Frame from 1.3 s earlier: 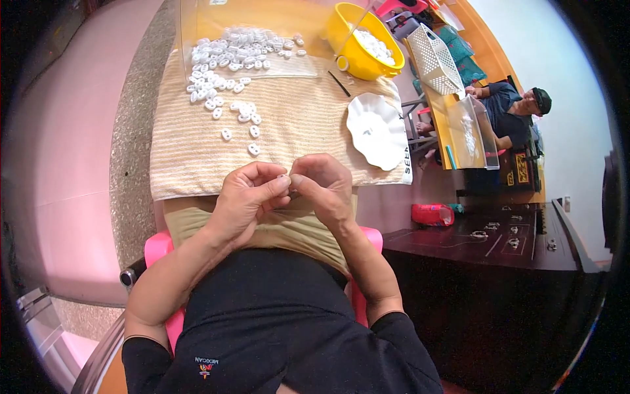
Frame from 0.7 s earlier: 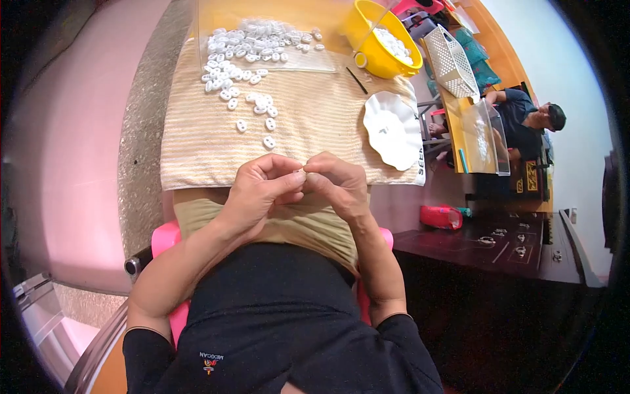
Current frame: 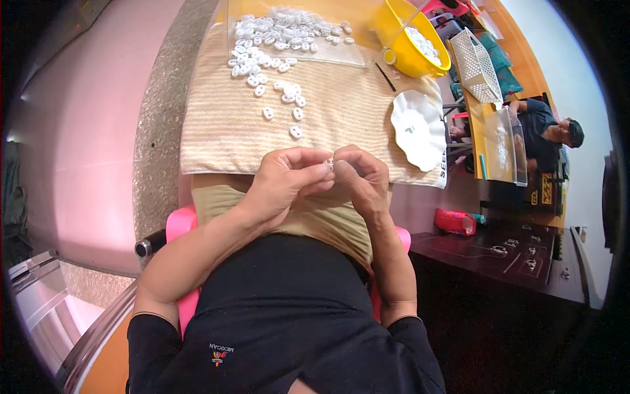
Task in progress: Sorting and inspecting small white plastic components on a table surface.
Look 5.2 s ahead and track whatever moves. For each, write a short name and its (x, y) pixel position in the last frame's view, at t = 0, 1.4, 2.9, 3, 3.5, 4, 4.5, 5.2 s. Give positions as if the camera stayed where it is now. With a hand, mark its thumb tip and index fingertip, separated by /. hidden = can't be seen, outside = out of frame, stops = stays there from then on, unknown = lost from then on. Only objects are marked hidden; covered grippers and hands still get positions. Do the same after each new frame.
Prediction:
small translucent white plastic insert: (331, 163) (328, 162) (328, 159) (326, 158) (330, 161) (327, 160) (323, 157) (317, 151)
left hand: (324, 166)/(328, 157) (323, 165)/(327, 157) (326, 163)/(328, 155) (322, 161)/(324, 153) (325, 165)/(328, 154) (324, 164)/(326, 154) (320, 159)/(323, 152) (313, 153)/(315, 147)
right hand: (338, 165)/(334, 162) (336, 163)/(332, 163) (340, 153)/(334, 156) (336, 146)/(332, 146) (302, 117)/(307, 111) (311, 124)/(313, 115) (339, 121)/(333, 116) (339, 138)/(333, 126)

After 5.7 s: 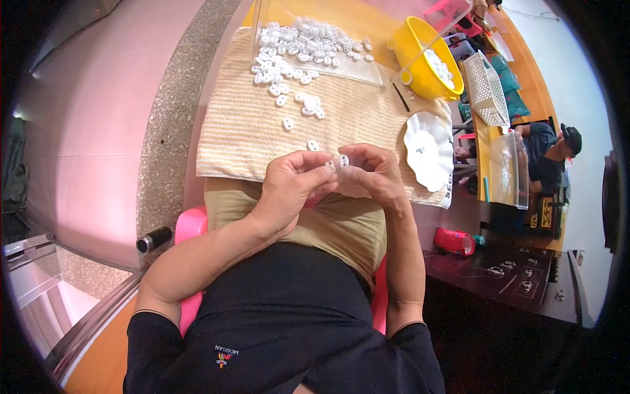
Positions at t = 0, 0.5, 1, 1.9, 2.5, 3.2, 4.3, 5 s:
small translucent white plastic insert: (331, 164) (331, 165) (332, 167) (333, 169) (332, 172) (336, 172) (338, 177) hidden
left hand: (329, 167)/(331, 161) (331, 168)/(331, 163) (332, 169)/(333, 164) (331, 173)/(330, 168) (328, 174)/(329, 169) (332, 172)/(334, 167) (336, 178)/(329, 177) (339, 182)/(337, 182)
right hand: (343, 169)/(339, 153) (344, 171)/(341, 154) (345, 174)/(339, 158) (342, 180)/(336, 163) (339, 183)/(333, 167) (342, 185)/(336, 164) (342, 193)/(338, 170) (460, 94)/(465, 87)

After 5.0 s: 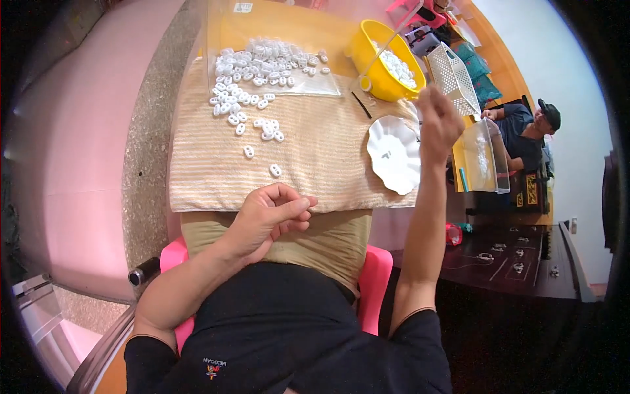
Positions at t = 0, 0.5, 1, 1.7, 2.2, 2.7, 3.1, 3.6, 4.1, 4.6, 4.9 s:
left hand: (303, 202)/(301, 202) (325, 232)/(322, 229) (320, 230)/(317, 225) (312, 212)/(311, 210) (312, 213)/(310, 211) (311, 213)/(308, 210) (301, 196)/(297, 195) (250, 144)/(245, 139) (251, 149)/(252, 128) (246, 128)/(243, 105) (265, 148)/(263, 125)
right hand: (420, 93)/(425, 85) (299, 168)/(295, 157) (285, 174)/(285, 166) (328, 165)/(326, 159) (399, 150)/(398, 144) (398, 150)/(395, 146) (400, 155)/(397, 150) (397, 164)/(397, 163) (380, 176)/(382, 174) (375, 181)/(376, 178) (372, 185)/(375, 181)

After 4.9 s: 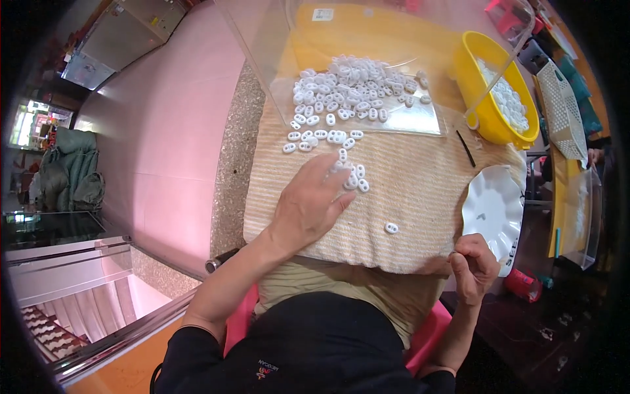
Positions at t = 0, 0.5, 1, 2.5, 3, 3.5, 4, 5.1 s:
small translucent white plastic insert: hidden hidden hidden (375, 226) (378, 252) (372, 254) (375, 258) (374, 259)
left hand: (346, 196)/(345, 170) (346, 172)/(341, 144) (303, 143)/(309, 132) (362, 226)/(369, 216) (368, 256)/(377, 247) (364, 260)/(371, 248) (367, 261)/(371, 249) (370, 265)/(375, 254)
right hand: (453, 255)/(458, 252) (446, 256)/(452, 252) (445, 257)/(451, 253) (409, 243)/(411, 239) (385, 254)/(386, 246) (383, 259)/(379, 251) (389, 259)/(386, 251) (387, 258)/(384, 259)

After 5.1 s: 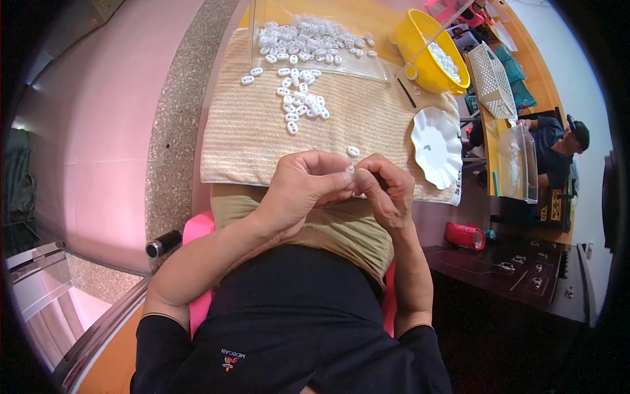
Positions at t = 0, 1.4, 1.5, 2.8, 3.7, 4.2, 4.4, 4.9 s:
small translucent white plastic insert: (350, 170) (341, 161) (341, 160) hidden (338, 159) (338, 161) stops
left hand: (349, 174)/(348, 167) (338, 164)/(339, 157) (337, 164)/(337, 156) unknown
right hand: (359, 172)/(356, 175) (372, 161)/(367, 155) (372, 156)/(369, 151) (370, 156)/(360, 145) (354, 166)/(352, 150) (352, 168)/(349, 152) stops

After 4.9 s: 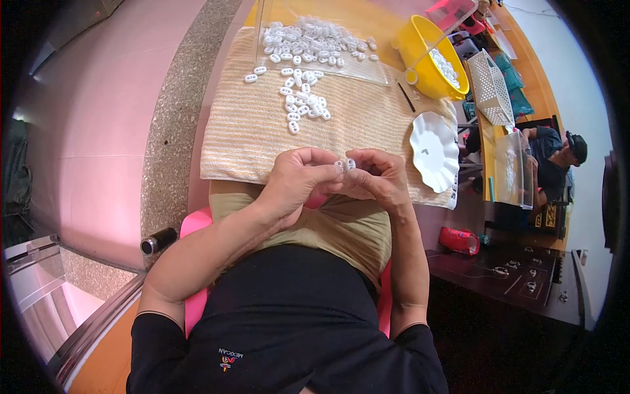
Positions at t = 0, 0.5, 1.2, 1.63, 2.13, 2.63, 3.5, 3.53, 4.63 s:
white oval plastic cord-lock shell: (350, 164) (349, 166) (347, 169) (350, 171) (353, 168) (358, 170) (355, 181) (356, 181) hidden
small translucent white plastic insert: (339, 164) (340, 166) (340, 169) (343, 173) (345, 173) (351, 172) hidden hidden hidden
left hand: (338, 166)/(336, 161) (338, 168)/(338, 164) (338, 170)/(339, 166) (339, 173)/(340, 170) (343, 172)/(341, 169) (346, 174)/(345, 172) (344, 179)/(338, 180) (344, 179)/(337, 180) (342, 170)/(342, 173)
right hand: (350, 172)/(347, 156) (348, 174)/(345, 159) (345, 178)/(344, 164) (347, 185)/(345, 169) (351, 184)/(348, 168) (357, 184)/(351, 165) (347, 191)/(344, 168) (348, 192)/(344, 169) (472, 91)/(477, 84)

